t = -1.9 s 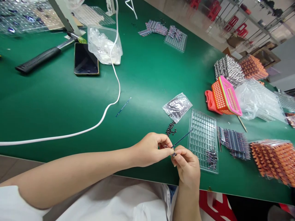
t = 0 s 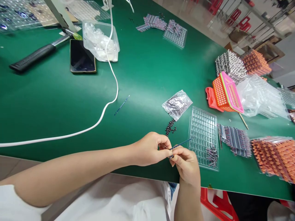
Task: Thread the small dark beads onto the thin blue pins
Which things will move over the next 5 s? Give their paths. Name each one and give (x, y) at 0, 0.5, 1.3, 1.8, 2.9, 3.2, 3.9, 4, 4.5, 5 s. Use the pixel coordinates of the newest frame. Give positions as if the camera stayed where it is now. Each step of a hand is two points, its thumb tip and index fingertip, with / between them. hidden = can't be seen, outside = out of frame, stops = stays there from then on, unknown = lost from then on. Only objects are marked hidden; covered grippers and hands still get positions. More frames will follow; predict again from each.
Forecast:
thin blue strip: (181, 144) (181, 141) (183, 136) (183, 144) (171, 127) (170, 127) (170, 128) (171, 129) (181, 132) (181, 129)
small wire pin with dark bead: (172, 156) (172, 155) (174, 148) (173, 155) (168, 136) (168, 136) (172, 134) (172, 135) (173, 144) (174, 144)
left hand: (172, 153)/(169, 156) (173, 153)/(171, 155) (175, 150)/(172, 149) (174, 157)/(170, 157) (170, 132)/(167, 133) (170, 132)/(167, 133) (169, 135)/(168, 134) (170, 135)/(168, 134) (173, 143)/(173, 143) (178, 144)/(172, 144)
right hand: (173, 156)/(172, 155) (174, 155)/(173, 153) (177, 150)/(176, 150) (176, 155)/(174, 156) (172, 141)/(168, 138) (171, 142)/(167, 137) (167, 139)/(167, 139) (166, 138)/(168, 139) (172, 147)/(172, 144) (178, 145)/(175, 143)

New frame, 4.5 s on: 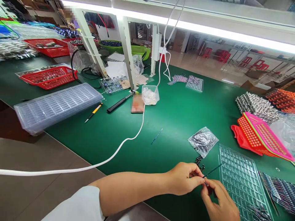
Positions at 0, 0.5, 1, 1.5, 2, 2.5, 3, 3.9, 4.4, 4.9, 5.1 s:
thin blue strip: (212, 171) (212, 167) (210, 166) (214, 176) (215, 175) (212, 168) (214, 170) (213, 170) (213, 168) (213, 171) (214, 171)
small wire pin with dark bead: (206, 184) (207, 183) (211, 188) (210, 191) (209, 190) (209, 188) (209, 188) (208, 188) (208, 189) (208, 190) (209, 192)
left hand: (206, 182)/(205, 181) (213, 183)/(206, 182) (213, 184)/(205, 183) (211, 188)/(209, 189) (212, 186)/(209, 188) (211, 182)/(206, 184) (209, 182)/(207, 185) (208, 182)/(204, 185) (207, 182)/(203, 185) (207, 183)/(204, 187) (206, 183)/(205, 188)
right hand: (205, 186)/(204, 184) (211, 186)/(207, 183) (215, 190)/(216, 188) (214, 190)/(215, 185) (213, 188)/(212, 184) (211, 192)/(210, 191) stops

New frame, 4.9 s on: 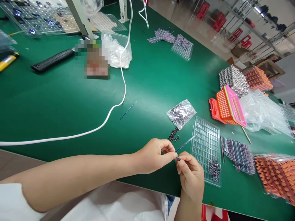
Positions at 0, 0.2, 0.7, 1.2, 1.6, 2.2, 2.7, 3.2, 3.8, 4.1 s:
thin blue strip: (186, 143) (187, 143) (188, 147) (187, 147) (186, 148) (189, 147) (186, 139) (185, 138) (181, 142) (180, 140)
small wire pin with dark bead: (178, 159) (178, 161) (177, 162) (176, 162) (176, 162) (177, 162) (177, 157) (176, 155) (172, 158) (173, 163)
left hand: (178, 155)/(175, 158) (177, 155)/(175, 159) (177, 159)/(174, 161) (176, 159)/(174, 161) (176, 158)/(173, 161) (177, 159)/(174, 161) (179, 155)/(174, 156) (179, 153)/(177, 149) (178, 154)/(172, 158) (178, 151)/(172, 154)

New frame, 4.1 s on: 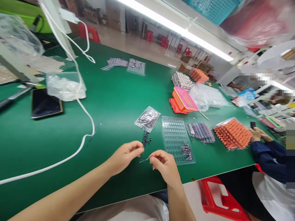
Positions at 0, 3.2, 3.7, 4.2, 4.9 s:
bunch of beaded pin strips: (197, 130) (199, 131) (198, 130) (199, 130) (204, 128)
right hand: (152, 156)/(151, 159) (207, 138)/(205, 138) (204, 135)/(203, 140) (204, 134)/(202, 138) (209, 133)/(209, 135)

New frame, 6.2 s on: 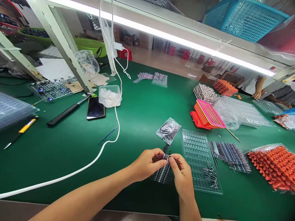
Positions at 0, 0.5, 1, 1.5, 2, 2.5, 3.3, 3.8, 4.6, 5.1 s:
bunch of beaded pin strips: (163, 169) (163, 170) (161, 155) (166, 168) (163, 172) (163, 173) (163, 164) (165, 164) (164, 156) (167, 153)
left hand: (167, 162)/(165, 164) (168, 162)/(166, 163) (163, 148)/(165, 151) (170, 164)/(169, 162) (168, 160)/(166, 161) (167, 160)/(166, 162) (165, 155)/(165, 152) (168, 161)/(167, 161) (165, 154)/(165, 153) (167, 164)/(167, 162)
right hand: (171, 158)/(168, 159) (172, 161)/(169, 161) (164, 172)/(162, 166) (178, 158)/(173, 160) (173, 159)/(168, 163) (172, 159)/(167, 162) (169, 159)/(166, 155) (171, 159)/(166, 156) (171, 160)/(166, 156) (171, 159)/(168, 160)

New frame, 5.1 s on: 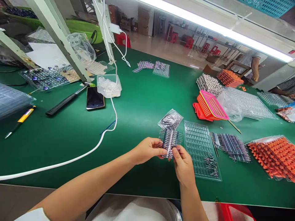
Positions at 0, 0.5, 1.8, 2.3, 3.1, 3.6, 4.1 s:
bunch of beaded pin strips: (170, 144) (170, 144) (153, 127) (166, 146) (164, 159) (160, 155) (166, 151)
left hand: (170, 154)/(170, 152) (171, 155)/(170, 153) (158, 130)/(157, 129) (169, 157)/(168, 153) (170, 151)/(170, 148) (166, 140)/(164, 142) (168, 142)/(167, 144)
right hand: (174, 149)/(170, 150) (174, 150)/(171, 153) (155, 155)/(155, 146) (177, 153)/(176, 146) (167, 157)/(166, 157) (171, 155)/(169, 148) (173, 157)/(171, 154)

